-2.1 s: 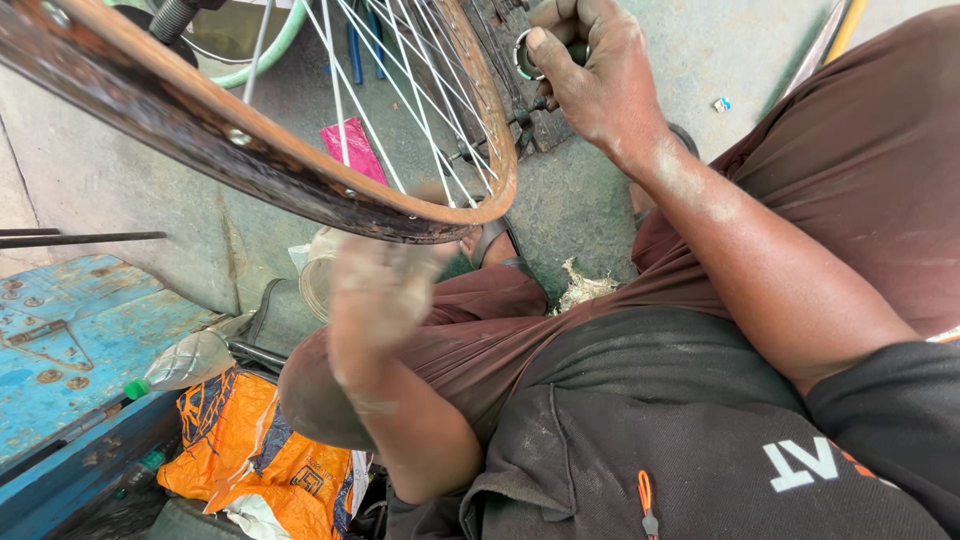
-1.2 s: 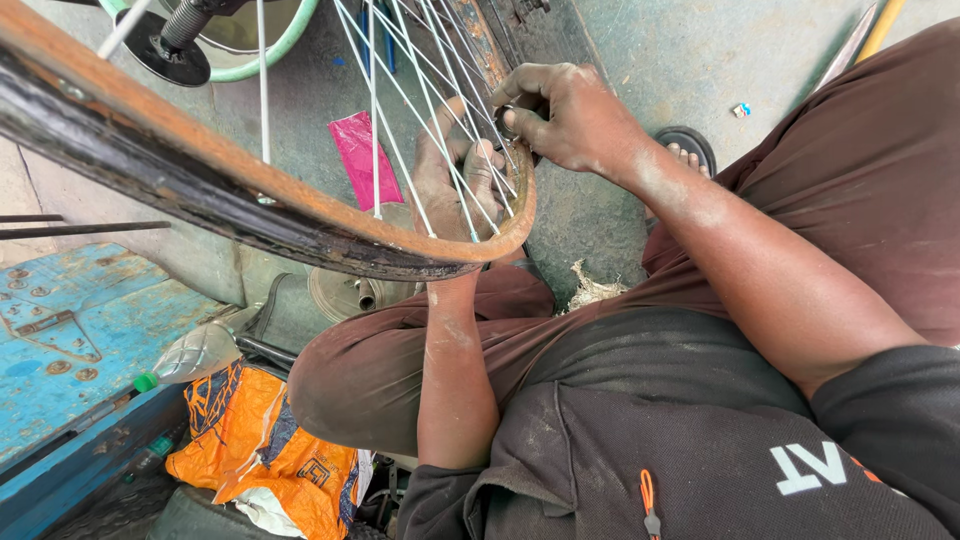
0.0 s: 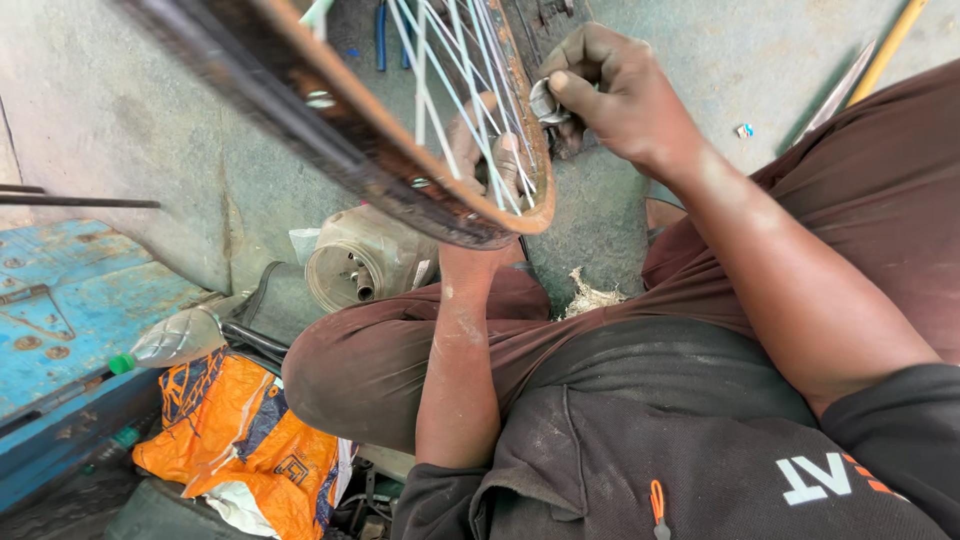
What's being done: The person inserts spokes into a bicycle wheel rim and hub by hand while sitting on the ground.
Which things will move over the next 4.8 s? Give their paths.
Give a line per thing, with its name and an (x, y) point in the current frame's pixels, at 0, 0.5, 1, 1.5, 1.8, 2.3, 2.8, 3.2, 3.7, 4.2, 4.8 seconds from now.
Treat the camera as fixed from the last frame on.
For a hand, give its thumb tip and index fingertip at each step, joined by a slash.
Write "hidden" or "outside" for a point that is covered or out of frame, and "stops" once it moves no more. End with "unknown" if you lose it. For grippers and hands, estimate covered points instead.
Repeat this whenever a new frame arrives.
rusty spoked bicycle wheel: (360, 98) (335, 110) (330, 109) (325, 114) (326, 107) (313, 92) (318, 91) (329, 88) (328, 93) (329, 92) (328, 101)
round metal spoke key: (549, 100) (533, 134) hidden hidden hidden hidden hidden hidden hidden hidden hidden
round metal spoke key: hidden hidden hidden hidden hidden (480, 132) (516, 166) (524, 163) (516, 174) (532, 154) (498, 121)
left hand: (522, 175)/(496, 144) (516, 144)/(487, 104) (483, 129)/(479, 109) (530, 127)/(524, 108) (524, 124)/(516, 121) (486, 124)/(475, 98) (508, 164)/(507, 142) (512, 156)/(521, 139) (509, 174)/(524, 151) (542, 155)/(526, 150) (495, 136)/(488, 117)
right hand: (554, 81)/(550, 80) (527, 111)/(536, 109) (516, 125)/(525, 107) (528, 143)/(520, 111) (529, 135)/(537, 127) (542, 155)/(538, 148) (562, 168)/(538, 145) (567, 165)/(541, 143) (569, 174)/(539, 156) (570, 162)/(548, 138) (559, 153)/(542, 132)

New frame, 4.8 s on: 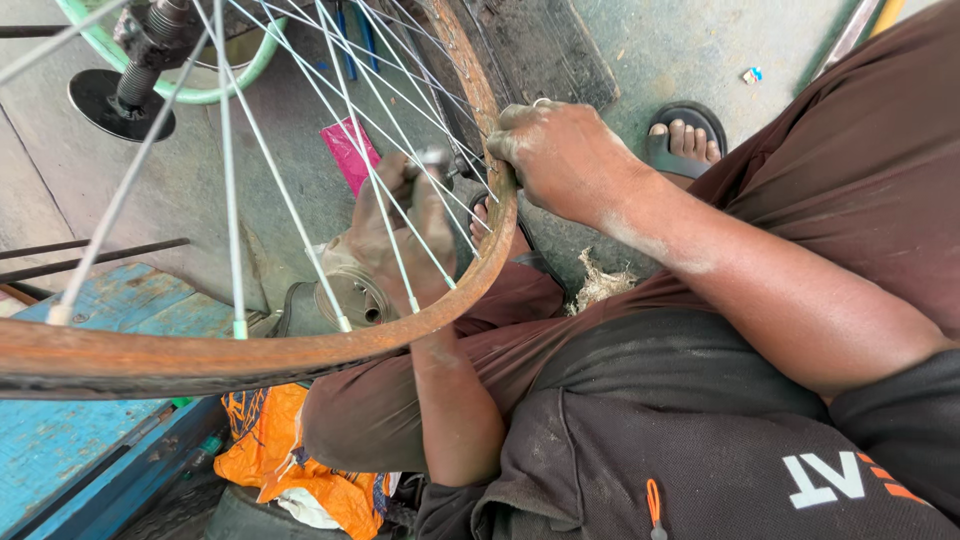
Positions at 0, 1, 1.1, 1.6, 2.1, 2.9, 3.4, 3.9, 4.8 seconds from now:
rusty spoked bicycle wheel: (255, 177) (251, 185) (252, 188) (251, 167) (249, 170) (246, 162) (245, 157) (243, 173) (248, 193)
round metal spoke key: hidden (535, 108) (535, 109) (549, 111) (544, 112) (545, 120) (544, 118) (539, 114) (557, 119)
round metal spoke key: (434, 159) (478, 216) (478, 196) (446, 217) (471, 223) (475, 177) (411, 194) (468, 216) (389, 242)
left hand: (434, 176)/(422, 157) (486, 213)/(475, 189) (498, 197)/(477, 186) (454, 202)/(441, 182) (473, 221)/(468, 185) (480, 177)/(465, 162) (425, 189)/(411, 167) (463, 225)/(467, 190) (405, 266)/(381, 242)
right hand: (517, 165)/(494, 146) (514, 168)/(493, 148) (515, 169)/(498, 152) (528, 175)/(503, 150) (519, 170)/(503, 151) (524, 183)/(505, 158) (520, 173)/(496, 151) (516, 171)/(501, 149) (527, 184)/(510, 144)

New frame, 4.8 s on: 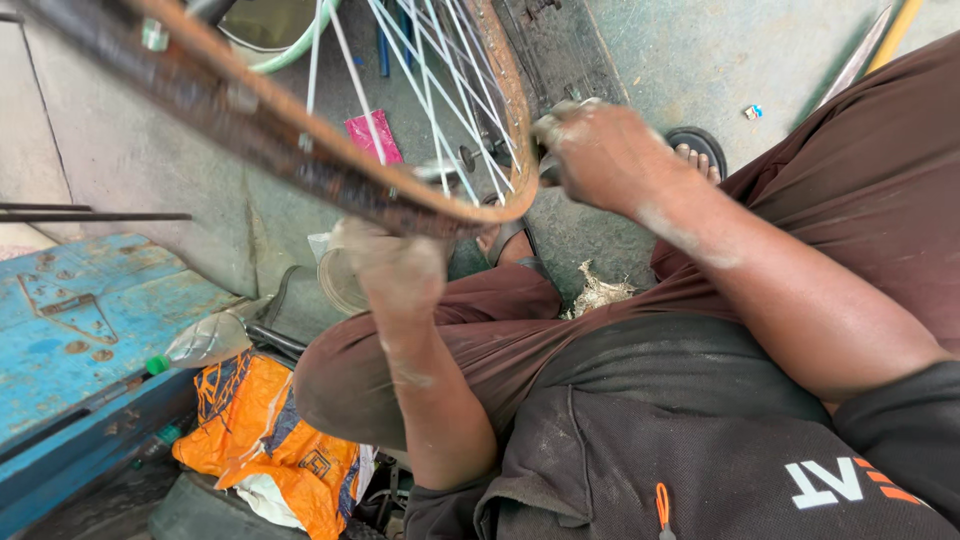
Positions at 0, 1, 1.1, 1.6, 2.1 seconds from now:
rusty spoked bicycle wheel: (322, 98) (389, 76) (385, 72) (361, 52) (351, 37)
round metal spoke key: (590, 106) (579, 163) hidden hidden hidden
left hand: (446, 195)/(427, 171) (516, 204)/(498, 172) (516, 210)/(499, 170) (501, 211)/(488, 169) (528, 217)/(513, 191)
right hand: (555, 163)/(544, 125) (562, 241)/(569, 202) (563, 242)/(567, 202) (570, 238)/(574, 206) (524, 287)/(502, 211)

